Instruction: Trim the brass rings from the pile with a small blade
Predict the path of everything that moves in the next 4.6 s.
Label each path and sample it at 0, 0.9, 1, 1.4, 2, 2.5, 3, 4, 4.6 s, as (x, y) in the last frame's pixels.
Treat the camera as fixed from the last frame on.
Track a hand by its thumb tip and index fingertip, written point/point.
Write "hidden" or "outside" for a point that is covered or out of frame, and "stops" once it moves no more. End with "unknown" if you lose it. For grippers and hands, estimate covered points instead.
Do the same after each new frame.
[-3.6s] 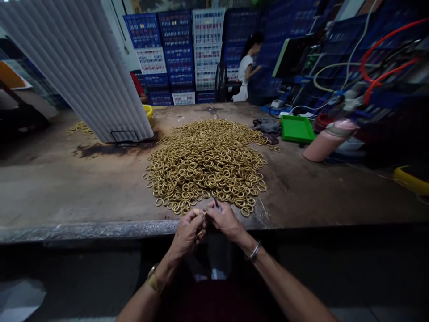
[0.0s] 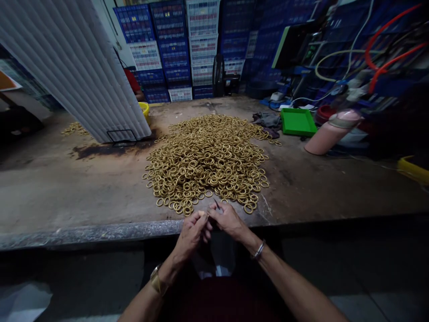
small dark trimming blade: (218, 206) (209, 220) (209, 220) (204, 204) (207, 195) (214, 203) (213, 203) (221, 206) (223, 202)
left hand: (208, 215)/(211, 223) (204, 214)/(204, 222) (203, 214)/(203, 222) (203, 223)/(208, 233) (196, 217)/(197, 222) (201, 213)/(202, 214) (203, 214)/(205, 220) (200, 216)/(202, 222) (204, 217)/(204, 220)
right hand: (208, 210)/(210, 214) (214, 223)/(209, 223) (214, 223)/(208, 223) (210, 209)/(205, 205) (214, 199)/(209, 195) (205, 212)/(207, 213) (203, 210)/(207, 212) (221, 210)/(219, 206) (225, 206)/(225, 201)

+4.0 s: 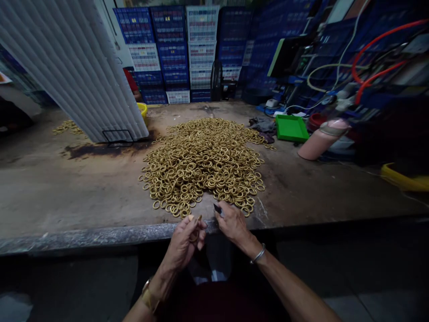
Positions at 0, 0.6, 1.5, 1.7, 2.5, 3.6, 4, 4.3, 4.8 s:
small dark trimming blade: (218, 209) (221, 205) (217, 210) (216, 217) (221, 205) (217, 207) (214, 211) (217, 208) (209, 225)
left hand: (198, 220)/(200, 225) (202, 220)/(201, 224) (206, 220)/(206, 229) (204, 219)/(205, 227) (202, 222)/(204, 229) (204, 223)/(207, 218) (204, 220)/(204, 226) stops
right hand: (218, 213)/(217, 209) (222, 209)/(222, 204) (208, 214)/(210, 220) (211, 219)/(210, 224) (220, 208)/(221, 203) (207, 219)/(208, 218) (203, 217)/(208, 221) (208, 213)/(208, 219) (213, 228)/(208, 230)

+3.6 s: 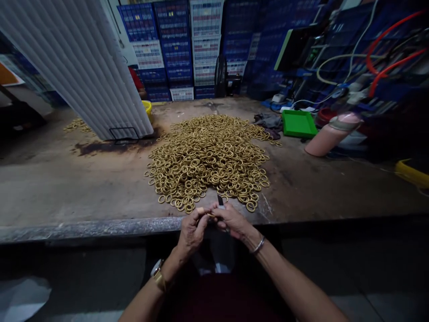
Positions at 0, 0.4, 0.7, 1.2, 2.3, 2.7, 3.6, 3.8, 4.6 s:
small dark trimming blade: (221, 201) (218, 206) (221, 203) (213, 219) (224, 203) (221, 209) (212, 218) (211, 218) (202, 193)
handful of brass rings: hidden hidden hidden hidden (202, 224) hidden hidden hidden (190, 233)
brass ring: hidden (224, 198) (224, 198) (224, 198) (218, 206) (211, 211) (206, 215) (206, 215) hidden
left hand: (208, 216)/(211, 212) (208, 213)/(208, 219) (207, 213)/(208, 222) (209, 214)/(208, 221) (207, 208)/(207, 210) (210, 212)/(209, 219) (203, 212)/(202, 219) (203, 212)/(203, 220) (193, 216)/(194, 221)
right hand: (210, 212)/(212, 212) (207, 211)/(212, 215) (212, 207)/(212, 213) (216, 222)/(211, 223) (219, 205)/(220, 204) (212, 209)/(215, 213) (213, 221)/(210, 224) (213, 223)/(209, 225) (202, 197)/(203, 193)

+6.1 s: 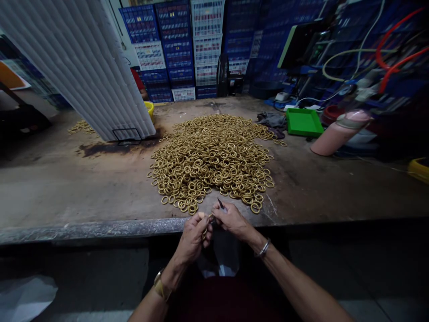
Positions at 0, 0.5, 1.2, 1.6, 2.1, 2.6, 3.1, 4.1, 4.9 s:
small dark trimming blade: (221, 205) (214, 218) (193, 208) (211, 201) (231, 203) (224, 204) (214, 215) (213, 208) (213, 208)
handful of brass rings: (204, 233) (195, 237) (181, 243) (186, 230) hidden hidden hidden (201, 235) hidden
brass ring: hidden hidden hidden (202, 206) (216, 209) (214, 211) (209, 210) (213, 227) hidden
left hand: (209, 217)/(209, 223) (207, 216)/(207, 222) (182, 225)/(187, 229) (187, 214)/(188, 218) (214, 210)/(216, 216) (215, 211)/(216, 218) (209, 211)/(208, 217) (212, 229)/(211, 239) (198, 206)/(199, 202)
right hand: (213, 210)/(215, 214) (214, 223)/(212, 226) (194, 212)/(192, 207) (205, 202)/(205, 205) (219, 206)/(221, 210) (215, 205)/(216, 211) (217, 219)/(212, 221) (217, 213)/(215, 211) (218, 213)/(216, 209)

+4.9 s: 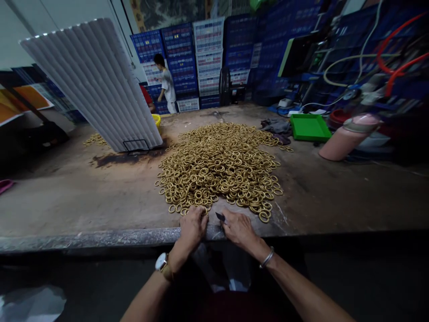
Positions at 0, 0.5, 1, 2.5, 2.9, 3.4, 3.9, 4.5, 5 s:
small dark trimming blade: (220, 216) (220, 218) (215, 221) (216, 214) (215, 214) (215, 216) (217, 214) (222, 213) (224, 208)
brass ring: hidden (202, 210) (210, 219) hidden hidden hidden hidden hidden hidden
brass ring: hidden hidden hidden (201, 214) (201, 214) (200, 214) (208, 212) (212, 212) (213, 215)
left hand: (205, 215)/(206, 211) (203, 212)/(204, 214) (209, 218)/(207, 219) (192, 222)/(195, 227) (196, 214)/(196, 218) (197, 216)/(202, 217) (209, 215)/(207, 217) (210, 213)/(209, 215) (211, 216)/(212, 219)
right hand: (225, 222)/(223, 218) (225, 223)/(223, 220) (218, 225)/(214, 223) (220, 220)/(218, 216) (222, 220)/(218, 215) (220, 221)/(218, 216) (212, 216)/(207, 208) (214, 212)/(212, 213) (215, 211)/(214, 218)

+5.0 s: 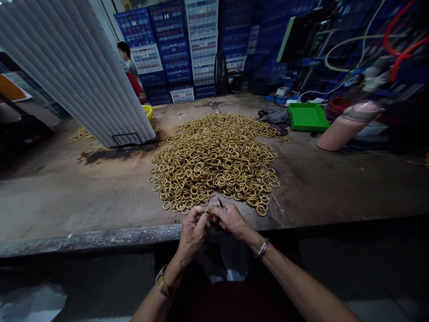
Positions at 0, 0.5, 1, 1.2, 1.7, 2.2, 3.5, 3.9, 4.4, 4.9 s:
small dark trimming blade: (221, 204) (212, 218) (217, 204) (219, 205) (219, 212) (217, 213) (211, 222) (212, 208) (193, 193) (214, 194)
handful of brass rings: hidden hidden hidden hidden (199, 234) hidden hidden hidden (194, 245) hidden
brass ring: (209, 212) (207, 211) (209, 215) (207, 213) (206, 220) (207, 222) (205, 217) (205, 222) hidden hidden
left hand: (208, 213)/(208, 216) (209, 216)/(206, 218) (208, 219)/(206, 220) (205, 218)/(204, 216) (202, 214)/(204, 216) (206, 216)/(206, 223) (202, 220)/(200, 225) (205, 222)/(203, 229) (197, 231)/(200, 227) (194, 208)/(195, 211)
right hand: (212, 207)/(211, 214) (217, 220)/(211, 219) (219, 209)/(213, 209) (209, 208)/(211, 217) (209, 212)/(208, 214) (209, 213)/(210, 217) (216, 223)/(211, 226) (218, 216)/(212, 213) (193, 196)/(193, 192) (206, 194)/(205, 198)

